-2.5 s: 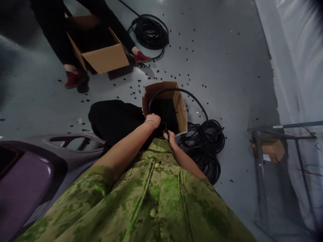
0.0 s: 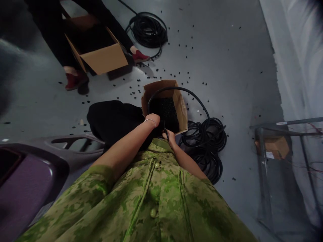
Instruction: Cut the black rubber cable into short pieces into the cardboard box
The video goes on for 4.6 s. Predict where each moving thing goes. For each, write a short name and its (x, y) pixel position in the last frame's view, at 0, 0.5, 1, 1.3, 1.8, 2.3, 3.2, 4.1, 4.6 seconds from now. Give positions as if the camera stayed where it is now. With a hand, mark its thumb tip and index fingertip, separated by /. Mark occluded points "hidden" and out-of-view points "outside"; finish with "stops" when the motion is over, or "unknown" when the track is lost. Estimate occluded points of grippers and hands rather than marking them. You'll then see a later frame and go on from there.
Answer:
right hand: (163, 133)/(161, 133) (162, 131)/(162, 133) (162, 127)/(161, 131) (163, 127)/(161, 131) (162, 126)/(161, 130) (164, 126)/(162, 131) (163, 128)/(164, 134) (163, 129)/(163, 134) (165, 130)/(164, 133)

